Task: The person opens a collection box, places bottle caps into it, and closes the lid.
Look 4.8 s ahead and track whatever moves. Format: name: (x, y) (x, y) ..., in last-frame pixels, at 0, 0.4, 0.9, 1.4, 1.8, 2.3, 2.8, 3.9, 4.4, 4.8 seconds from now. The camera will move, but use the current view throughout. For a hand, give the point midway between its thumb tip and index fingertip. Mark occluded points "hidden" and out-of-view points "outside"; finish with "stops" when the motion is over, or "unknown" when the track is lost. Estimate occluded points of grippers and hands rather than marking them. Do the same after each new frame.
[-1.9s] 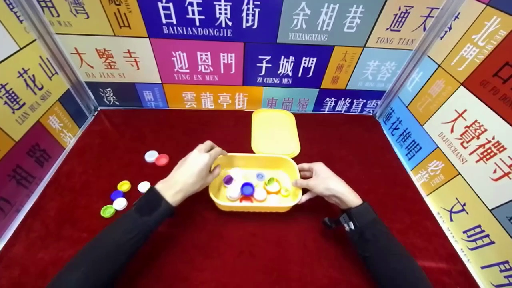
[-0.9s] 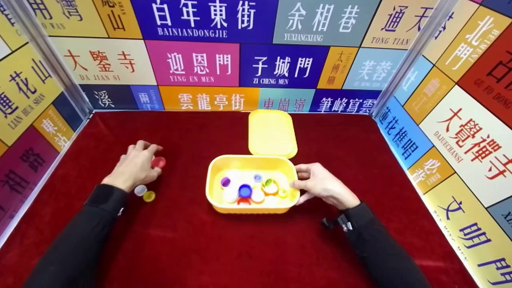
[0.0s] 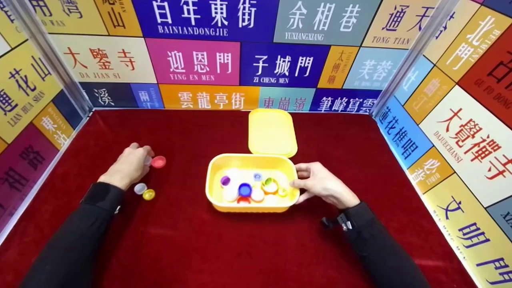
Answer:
white bottle cap: (148, 160) (150, 154) (176, 151) (213, 161) (231, 169) (235, 174) stops
left hand: (156, 157) (158, 152) (185, 148) (222, 157) (238, 166) (241, 171) (240, 169) (204, 149) (175, 153) (168, 159)

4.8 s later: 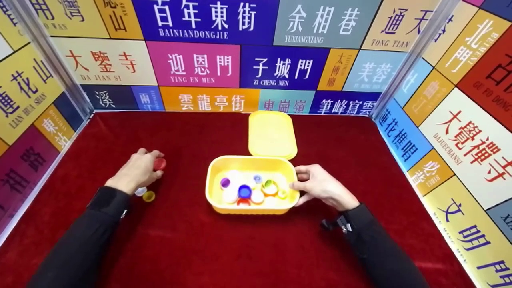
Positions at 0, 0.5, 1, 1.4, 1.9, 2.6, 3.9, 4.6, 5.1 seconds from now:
red bottle cap: (159, 164) (160, 166) (161, 165) (170, 160) (204, 160) (233, 176) (232, 181) stops
left hand: (168, 161) (167, 163) (168, 163) (180, 156) (214, 156) (243, 174) (225, 165) (169, 165) (139, 180)

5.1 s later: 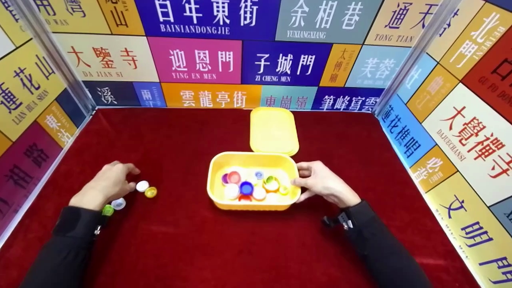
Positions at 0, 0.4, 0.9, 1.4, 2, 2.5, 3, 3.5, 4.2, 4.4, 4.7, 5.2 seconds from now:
yellow bottle cap: hidden (127, 183) (129, 179) (147, 167) (196, 161) (229, 170) (246, 176) (250, 181) stops
left hand: (141, 176) (137, 178) (139, 176) (160, 164) (208, 156) (239, 168) (252, 172) (251, 172) (240, 162) (235, 160) (216, 156) (176, 172)

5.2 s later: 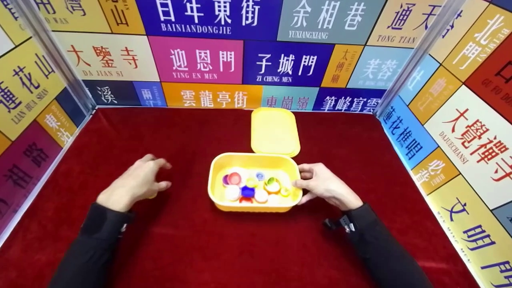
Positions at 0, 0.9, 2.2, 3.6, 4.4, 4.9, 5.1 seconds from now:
white bottle cap: (145, 186) (149, 185) (191, 171) (221, 196) stops
yellow bottle cap: (153, 191) (153, 191) (153, 191) (153, 191) (159, 188) (161, 187) (162, 185)
left hand: (176, 173) (160, 184) (201, 167) (228, 181) (189, 167) (175, 182) (173, 182)

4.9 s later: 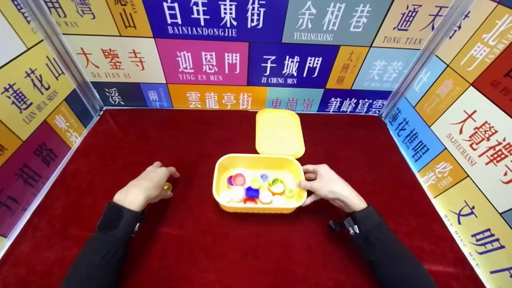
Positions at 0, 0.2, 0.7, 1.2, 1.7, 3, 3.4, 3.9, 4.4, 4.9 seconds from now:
yellow bottle cap: (167, 187) (168, 185) (172, 184) (184, 175) (213, 176) (225, 196) stops
left hand: (181, 182) (178, 182) (182, 182) (197, 172) (224, 175) (234, 185) (229, 180) (200, 172) (142, 187) (133, 193)

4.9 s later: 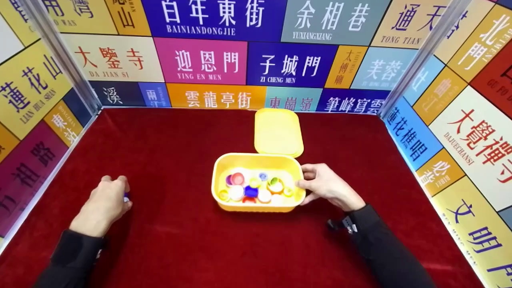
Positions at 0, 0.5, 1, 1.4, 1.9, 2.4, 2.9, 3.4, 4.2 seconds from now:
white bottle cap: (126, 199) (127, 198) (140, 190) (168, 176) (214, 171) (246, 179) (252, 189) stops
left hand: (132, 193) (134, 194) (147, 185) (177, 170) (225, 164) (254, 174) (257, 176) (250, 172) (187, 162)

